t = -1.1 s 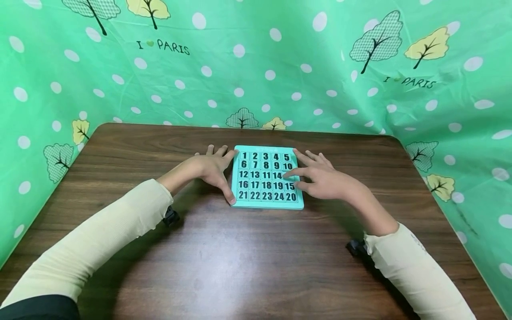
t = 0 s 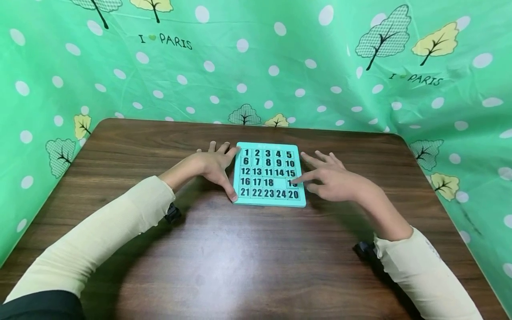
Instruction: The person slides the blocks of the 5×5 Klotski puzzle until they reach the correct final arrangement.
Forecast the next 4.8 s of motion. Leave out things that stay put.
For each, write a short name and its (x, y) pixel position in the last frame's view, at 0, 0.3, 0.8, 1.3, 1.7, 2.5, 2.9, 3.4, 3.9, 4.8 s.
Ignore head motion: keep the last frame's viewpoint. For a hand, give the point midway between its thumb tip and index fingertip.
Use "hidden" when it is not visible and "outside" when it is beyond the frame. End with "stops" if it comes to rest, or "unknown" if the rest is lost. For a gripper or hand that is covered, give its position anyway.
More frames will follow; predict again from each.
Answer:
number 12 tile: (246, 172) (246, 172) (246, 172) (246, 172) (246, 172) (246, 172) (246, 172) (246, 172) (247, 174) (251, 182)
number 13 tile: (257, 172) (257, 172) (257, 172) (257, 172) (258, 176) (257, 182) (258, 182) (270, 183) stops
number 16 tile: (245, 181) (245, 181) (245, 181) (245, 181) (245, 181) (245, 181) (245, 181) (246, 182) (258, 183) (257, 175)
number 17 tile: (257, 182) (257, 182) (257, 182) (270, 183) (270, 183) (269, 180) (269, 172) stops
number 18 tile: (269, 182) (269, 182) (281, 183) stops
right hand: (307, 186) (287, 187) (296, 186) (287, 185) (274, 180) (287, 184) (274, 184) (265, 185) (263, 180) (275, 181)

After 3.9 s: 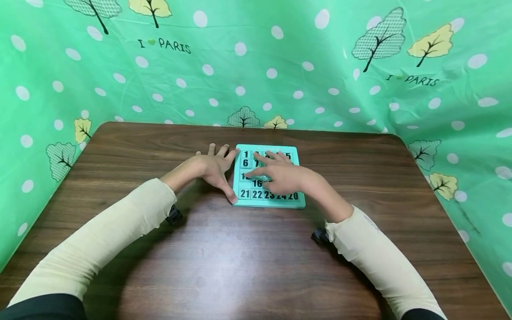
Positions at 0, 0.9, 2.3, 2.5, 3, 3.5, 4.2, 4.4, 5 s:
number 11 tile: (263, 174) (263, 174) (263, 174) (263, 174) (263, 174) (263, 174) (263, 174) (263, 174) (247, 174)
number 12 tile: (246, 176) (250, 183) (250, 183) (256, 183) (256, 173) (256, 173) hidden hidden hidden
number 13 tile: (269, 185) (269, 185) (269, 185) (269, 185) (266, 184) (257, 184) stops
number 16 tile: (257, 184) (257, 177) (245, 173) (245, 173) (245, 173) (245, 173) (245, 174) (253, 174) (255, 177)
number 17 tile: (268, 173) (268, 173) (268, 173) (268, 173) (268, 173) (269, 184) stops
right hand: (262, 181) (274, 182) (264, 180) (272, 185) (285, 188) (282, 185) (266, 179) (271, 180) (265, 181)

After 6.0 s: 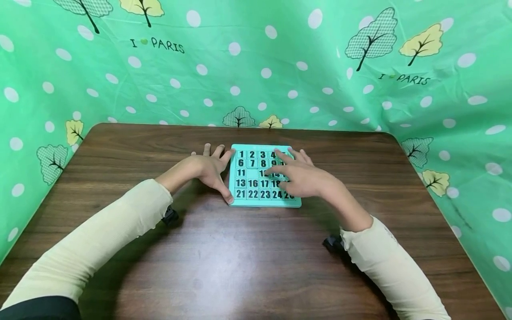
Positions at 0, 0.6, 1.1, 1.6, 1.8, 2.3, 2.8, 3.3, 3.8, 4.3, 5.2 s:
number 12 tile: (264, 173) (252, 174) (252, 174) (252, 174) (252, 174) (252, 173) (240, 173) (240, 173) (240, 173) (253, 174) (253, 174)
number 13 tile: (241, 183) (241, 183) (241, 183) (252, 183) (253, 183) (253, 183) (252, 182) (252, 173) (252, 173) (264, 174) (265, 174)
number 16 tile: (253, 183) (253, 183) (265, 183) (264, 184) (264, 184) (264, 184) (264, 184) (257, 183) (253, 183) stops
number 17 tile: (265, 184) (264, 180) (264, 173) (264, 173) (264, 173) (264, 173) (264, 173) (264, 173) (265, 184) stops
right hand: (279, 181) (282, 183) (278, 186) (273, 187) (258, 182) (262, 186) (265, 192) (275, 196) (272, 191) (264, 186) (293, 187)

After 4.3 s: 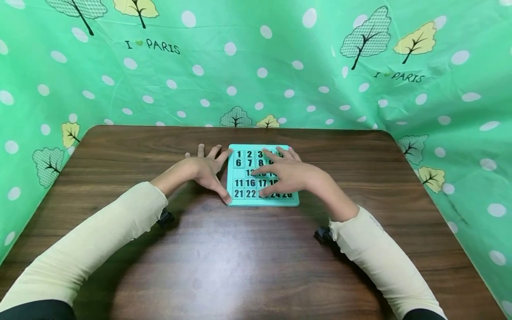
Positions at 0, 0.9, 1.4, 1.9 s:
number 16 tile: (250, 183) (250, 183) (250, 183) (238, 183)
number 17 tile: (262, 183) (262, 183) (262, 183) (251, 184)
number 18 tile: (274, 183) (274, 183) (274, 183) (262, 184)
number 19 tile: (285, 183) (285, 183) (285, 183) (273, 184)
right hand: (262, 186) (290, 186) (301, 194) (291, 196)

